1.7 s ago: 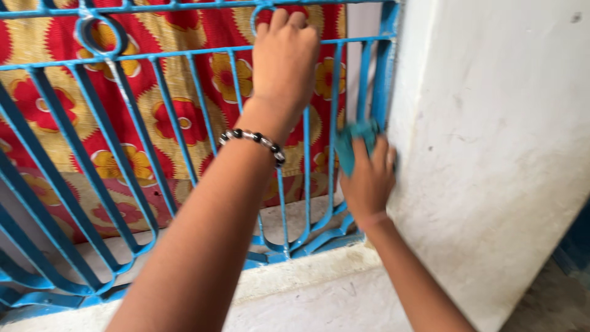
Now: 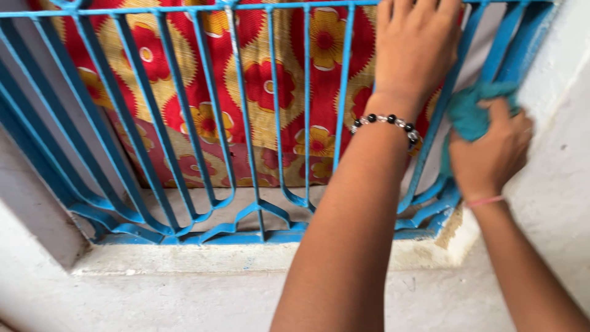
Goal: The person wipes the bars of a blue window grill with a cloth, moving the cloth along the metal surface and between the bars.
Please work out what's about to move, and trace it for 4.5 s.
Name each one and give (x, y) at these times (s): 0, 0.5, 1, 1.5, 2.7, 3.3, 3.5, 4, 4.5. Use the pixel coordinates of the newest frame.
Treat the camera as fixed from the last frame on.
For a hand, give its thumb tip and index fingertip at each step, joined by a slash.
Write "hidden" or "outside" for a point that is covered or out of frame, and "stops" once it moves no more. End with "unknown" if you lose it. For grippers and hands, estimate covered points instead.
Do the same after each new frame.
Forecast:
teal cloth: (477, 114) (487, 73) (453, 158) (483, 80) outside (447, 203) (442, 220) (465, 55) (418, 182)
right hand: (456, 132)/(474, 114) (473, 102)/(485, 84) (442, 165)/(455, 153) (460, 103)/(484, 75) (508, 67)/(543, 12) (426, 225)/(437, 207) (438, 211)/(446, 201) (430, 103)/(462, 64) (406, 201)/(418, 179)

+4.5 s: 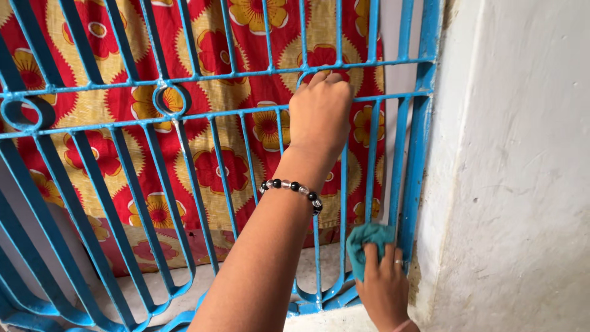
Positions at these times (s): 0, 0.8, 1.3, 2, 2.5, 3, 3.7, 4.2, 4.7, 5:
teal cloth: (368, 244) (386, 94) (373, 226) (381, 129) (367, 177) (369, 232) (346, 164) (345, 253) (344, 106) (345, 173)
left hand: (333, 108)/(342, 105) (334, 109)/(342, 107) (331, 108)/(341, 106) (333, 104)/(340, 101) (332, 108)/(340, 103) (332, 105)/(340, 103) (299, 90)/(312, 68) (300, 97)/(310, 89) stops
right hand: (361, 264)/(367, 241) (373, 122)/(402, 87) (356, 231)/(380, 218) (368, 143)/(394, 115) (360, 198)/(374, 170) (359, 241)/(372, 215) (332, 184)/(354, 150) (334, 262)/(351, 243) (333, 126)/(357, 96) (331, 178)/(353, 165)

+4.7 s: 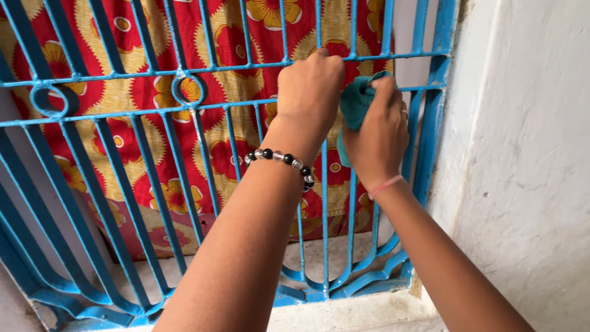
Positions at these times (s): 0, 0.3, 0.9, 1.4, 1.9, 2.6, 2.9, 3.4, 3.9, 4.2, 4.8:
teal cloth: (358, 101) (357, 167) (352, 206) (351, 164) (349, 256) (350, 169) (350, 232) (328, 148) (325, 226) (325, 270) (316, 125)
left hand: (320, 91)/(328, 80) (319, 90)/(327, 82) (319, 96)/(325, 86) (317, 94)/(322, 87) (314, 97)/(321, 86) (315, 96)/(323, 83) (306, 119)/(316, 98) (291, 159)/(287, 141) (294, 161)/(290, 149) (291, 154)/(289, 158) (289, 152)/(288, 165)
right hand: (347, 121)/(372, 91) (342, 173)/(365, 159) (339, 209)/(362, 193) (341, 171)/(363, 151) (342, 269)/(359, 244) (341, 179)/(362, 159) (339, 239)/(359, 223) (317, 163)/(337, 131) (316, 235)/(333, 214) (318, 285)/(332, 256) (308, 140)/(325, 113)

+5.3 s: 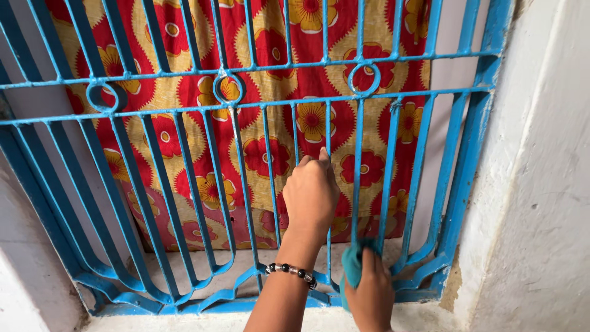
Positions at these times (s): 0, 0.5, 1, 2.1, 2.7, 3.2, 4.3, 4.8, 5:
teal cloth: (356, 263) (360, 145) (359, 266) (335, 195) (327, 253) (320, 130) (315, 141) (320, 208) (283, 124)
left hand: (328, 158)/(327, 168) (327, 159)/(327, 169) (327, 161)/(325, 171) (299, 208)/(293, 208) (293, 203)/(291, 206) (294, 204)/(293, 203) (277, 192)/(275, 201) (261, 151)/(256, 145) (264, 149)/(260, 146)
right hand: (349, 273)/(365, 245) (348, 153)/(371, 131) (356, 275)/(363, 255) (324, 216)/(314, 201) (329, 272)/(315, 244) (309, 163)/(297, 133) (307, 178)/(292, 142) (306, 227)/(319, 183) (281, 164)/(284, 125)

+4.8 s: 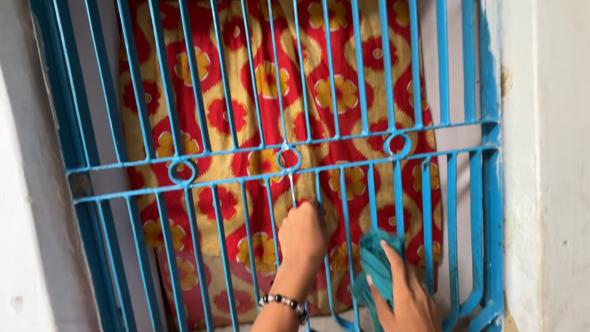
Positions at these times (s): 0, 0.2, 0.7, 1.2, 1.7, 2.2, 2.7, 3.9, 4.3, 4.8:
teal cloth: (378, 266) (348, 194) (359, 298) (348, 221) (347, 282) (358, 330) (329, 206) (316, 181) (327, 297) outside
left hand: (319, 218)/(314, 212) (321, 216)/(315, 213) (315, 225)/(314, 219) (314, 227)/(314, 221) (315, 227)/(312, 223) (317, 217)/(312, 218) (289, 196)/(283, 178) (291, 192)/(285, 195) stops
right hand: (368, 286)/(373, 243) (347, 227)/(351, 194) (347, 303)/(353, 262) (336, 249)/(359, 207) (338, 283)/(357, 269) outside/(370, 307) (315, 222)/(303, 196) (313, 198)/(311, 166) (319, 304)/(334, 293) outside

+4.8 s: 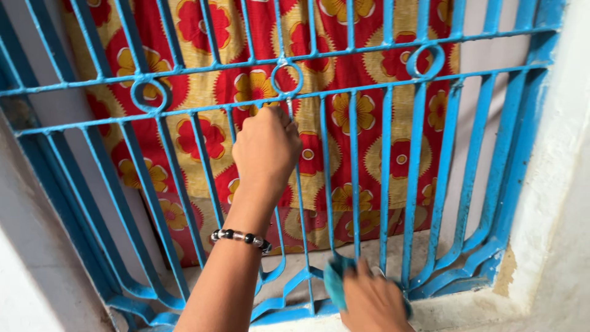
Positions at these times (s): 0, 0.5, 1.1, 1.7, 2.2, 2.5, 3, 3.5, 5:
teal cloth: (343, 279) (365, 274) (384, 286) (390, 277) (440, 307) (417, 298) (451, 276) (476, 250) (427, 323)
left hand: (292, 124)/(284, 129) (296, 148)/(286, 125) (349, 274)/(343, 267) (344, 281)/(343, 243) (347, 294)/(341, 256) (348, 299)/(342, 254) (348, 306)/(342, 256) (348, 301)/(340, 256) (345, 299)/(340, 253)
right hand: (355, 303)/(357, 281) (354, 293)/(363, 266) (370, 304)/(368, 276) (389, 297)/(391, 266) outside/(427, 292) (420, 321)/(408, 289) (451, 292)/(434, 269) (474, 271)/(466, 240) outside/(418, 312)

